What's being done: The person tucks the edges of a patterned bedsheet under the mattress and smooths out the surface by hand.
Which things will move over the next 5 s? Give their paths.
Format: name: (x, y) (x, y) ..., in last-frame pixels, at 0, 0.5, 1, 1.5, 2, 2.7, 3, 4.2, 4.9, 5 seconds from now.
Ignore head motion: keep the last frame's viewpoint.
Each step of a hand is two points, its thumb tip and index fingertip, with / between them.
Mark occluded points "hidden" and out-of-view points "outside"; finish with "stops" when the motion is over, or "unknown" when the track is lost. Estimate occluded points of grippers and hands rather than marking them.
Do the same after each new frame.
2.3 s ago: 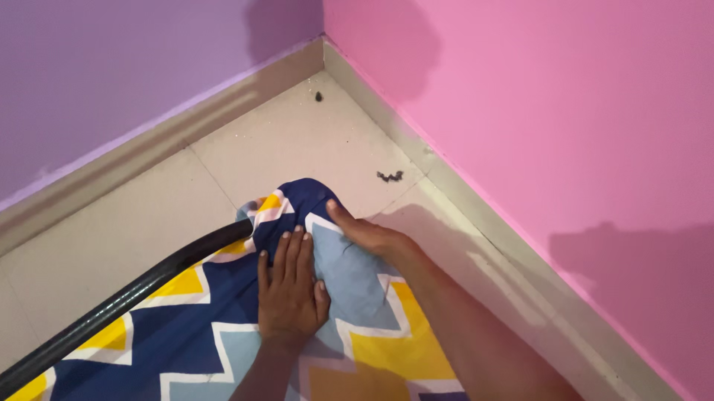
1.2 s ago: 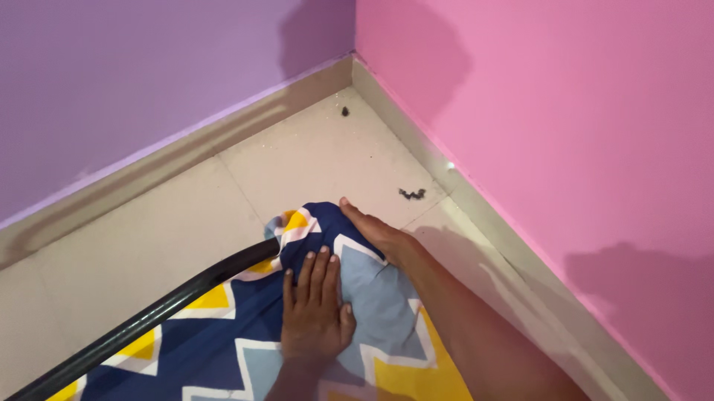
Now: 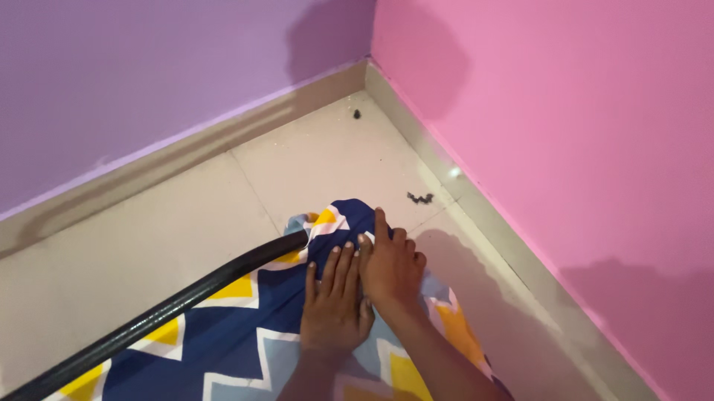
zigzag patterned bedsheet: (296, 340) (301, 333) (299, 330) (300, 353) (270, 368) (275, 359) (283, 352) (270, 368) (318, 319) (320, 318)
left hand: (366, 298)/(356, 252) (279, 272)/(255, 251) (272, 252)/(272, 250) (280, 282)/(277, 276) (252, 293)/(261, 293) (249, 243)/(257, 249) (255, 269)/(256, 273) (259, 274)/(247, 268) (269, 281)/(247, 259) (268, 282)/(247, 256)
right hand: (361, 240)/(380, 212) (361, 232)/(377, 208) (364, 233)/(378, 208) (320, 226)/(314, 210) (319, 216)/(345, 211) (282, 278)/(288, 255) (286, 264)/(301, 251) (278, 284)/(279, 256) (344, 218)/(344, 219) (356, 213)/(360, 220)

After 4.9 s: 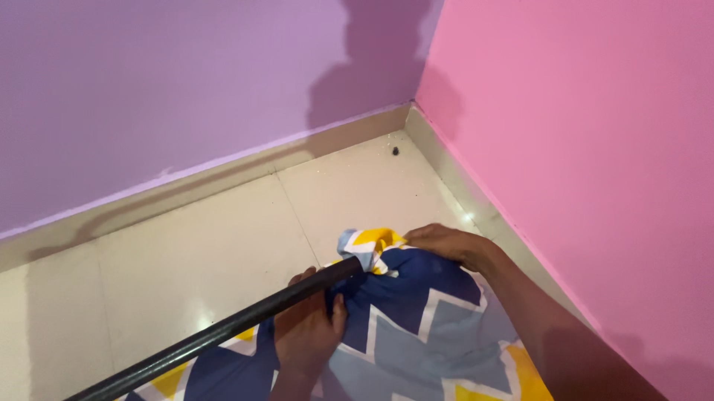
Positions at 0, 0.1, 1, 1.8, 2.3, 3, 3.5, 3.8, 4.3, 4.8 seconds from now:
zigzag patterned bedsheet: (379, 340) (381, 340) (398, 336) (382, 335) (372, 346) (361, 351) (354, 372) (339, 382) (306, 390) (296, 393)
left hand: (339, 296)/(318, 273) (339, 297)/(320, 270) (342, 301)/(323, 267) (342, 295)/(325, 276) (342, 294)/(326, 295) (345, 290)/(322, 291) (342, 291)/(327, 285) (334, 291)/(325, 291) (242, 327)/(238, 323) (225, 345)/(220, 336)
right hand: (408, 244)/(403, 246) (417, 242)/(417, 249) (419, 250)/(419, 244) (403, 248)/(401, 246) (394, 256)/(396, 253) (396, 253)/(391, 258) (343, 291)/(330, 266) (336, 289)/(334, 290) (332, 278)/(338, 283) (317, 286)/(328, 282)

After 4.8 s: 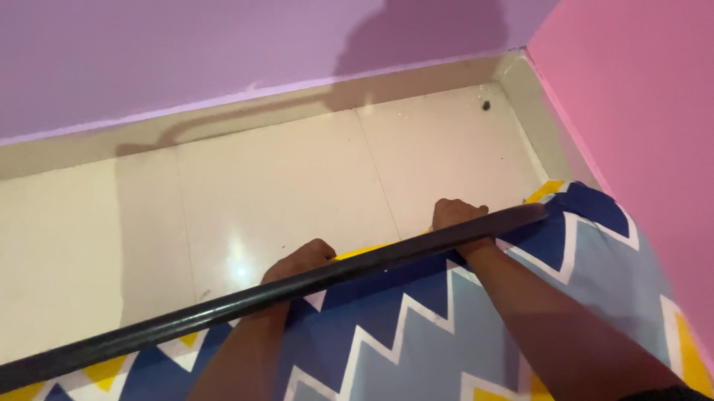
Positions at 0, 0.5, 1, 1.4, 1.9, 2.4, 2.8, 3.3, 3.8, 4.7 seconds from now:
zigzag patterned bedsheet: (402, 329) (395, 339) (377, 347) (380, 354) (382, 356) (391, 359) (395, 356) (397, 360) (403, 356) (397, 341)
left hand: (335, 268)/(324, 258) (330, 266)/(328, 260) (351, 230)/(340, 261) (396, 303)/(382, 244) (389, 299)/(387, 261) (393, 290)/(378, 240) (403, 297)/(383, 270) (396, 293)/(383, 257) (381, 283)/(358, 240) (346, 268)/(342, 254)
right hand: (432, 228)/(443, 226) (393, 243)/(415, 253) (387, 229)/(400, 242) (383, 237)/(386, 217) (379, 257)/(393, 247) (377, 251)/(374, 242) (382, 253)/(390, 258) (376, 256)/(372, 240) (373, 255)/(382, 237) (359, 252)/(367, 256)

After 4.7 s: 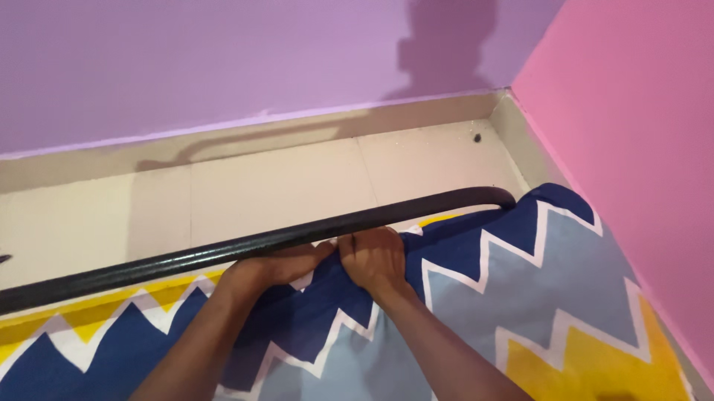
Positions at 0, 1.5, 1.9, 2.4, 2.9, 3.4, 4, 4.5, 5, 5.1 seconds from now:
zigzag patterned bedsheet: (374, 317) (316, 322) (313, 327) (300, 331) (297, 333) (290, 334) (282, 338) (305, 331) (288, 338) (289, 338)
left hand: (328, 244)/(326, 236) (298, 241)/(285, 208) (291, 246)/(284, 249) (295, 283)/(288, 254) (284, 274)/(251, 271) (245, 259)/(227, 275) (257, 261)/(244, 285) (250, 247)/(233, 253) (243, 268)/(227, 267) (236, 265)/(217, 267)
right hand: (341, 231)/(349, 240) (321, 229)/(329, 215) (322, 229)/(330, 223) (298, 245)/(307, 243) (304, 230)/(314, 228) (310, 230)/(318, 219) (308, 229)/(319, 226) (311, 229)/(316, 217) stops

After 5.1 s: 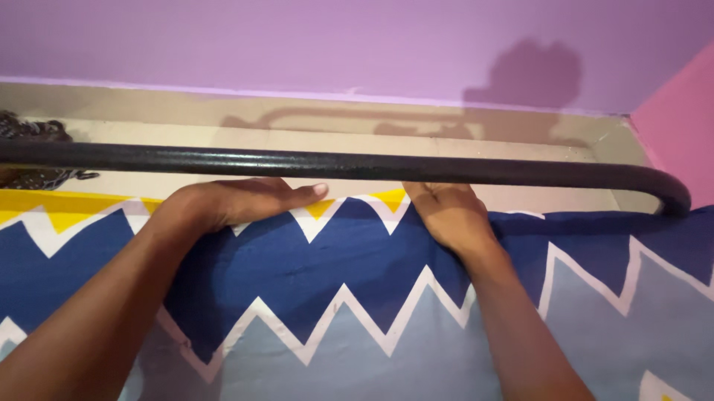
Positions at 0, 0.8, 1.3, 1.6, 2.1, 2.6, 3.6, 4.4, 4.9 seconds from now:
zigzag patterned bedsheet: (357, 301) (355, 297) (330, 302) (340, 300) (349, 302) (375, 299) (447, 306) (510, 311) (530, 312)
left hand: (325, 192)/(294, 203) (287, 191)/(266, 202) (403, 196)/(388, 213) (396, 195)/(385, 210) (399, 197)/(386, 212) (397, 199)/(383, 209) (429, 191)/(417, 193) (558, 231)/(518, 225) (570, 222)/(559, 196)
right hand: (407, 176)/(410, 173) (406, 181)/(408, 178) (410, 188)/(415, 182) (438, 180)/(447, 189) (434, 190)/(456, 234) (400, 207)/(408, 207) (511, 223)/(518, 211) (586, 213)/(573, 214) (586, 213)/(577, 214)

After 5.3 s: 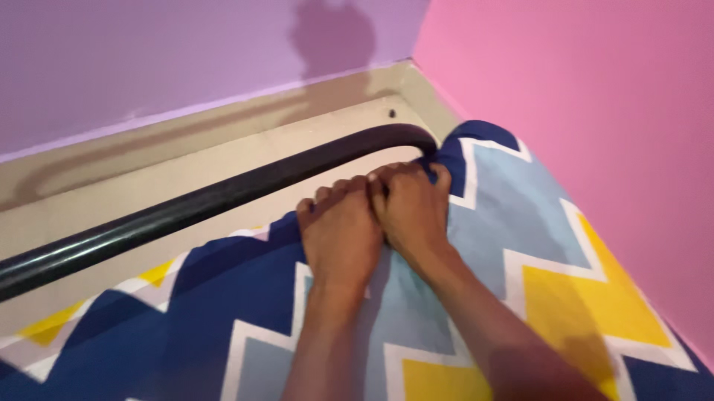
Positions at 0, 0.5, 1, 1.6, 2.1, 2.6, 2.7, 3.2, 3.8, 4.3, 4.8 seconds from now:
zigzag patterned bedsheet: (379, 301) (397, 280) (427, 259) (449, 259) (451, 264) (451, 267) (448, 267) (456, 266) (457, 273) (505, 287) (515, 298)
left hand: (370, 189)/(363, 188) (394, 197)/(369, 180) (398, 200)/(395, 167) (439, 193)/(423, 156) (436, 196)/(418, 162) (447, 183)/(422, 156) (457, 183)/(428, 159) (478, 186)/(460, 156) (509, 189)/(501, 159) (512, 181)/(501, 152) (520, 176)/(509, 140)
right hand: (374, 181)/(374, 183) (416, 171)/(426, 166) (447, 157)/(456, 149) (460, 151)/(465, 136) (492, 134)/(484, 130) (489, 126)/(470, 147) (489, 126)/(470, 152) (481, 144)/(477, 173) (499, 143)/(486, 164) (525, 212)/(548, 190) (539, 195)/(548, 182)

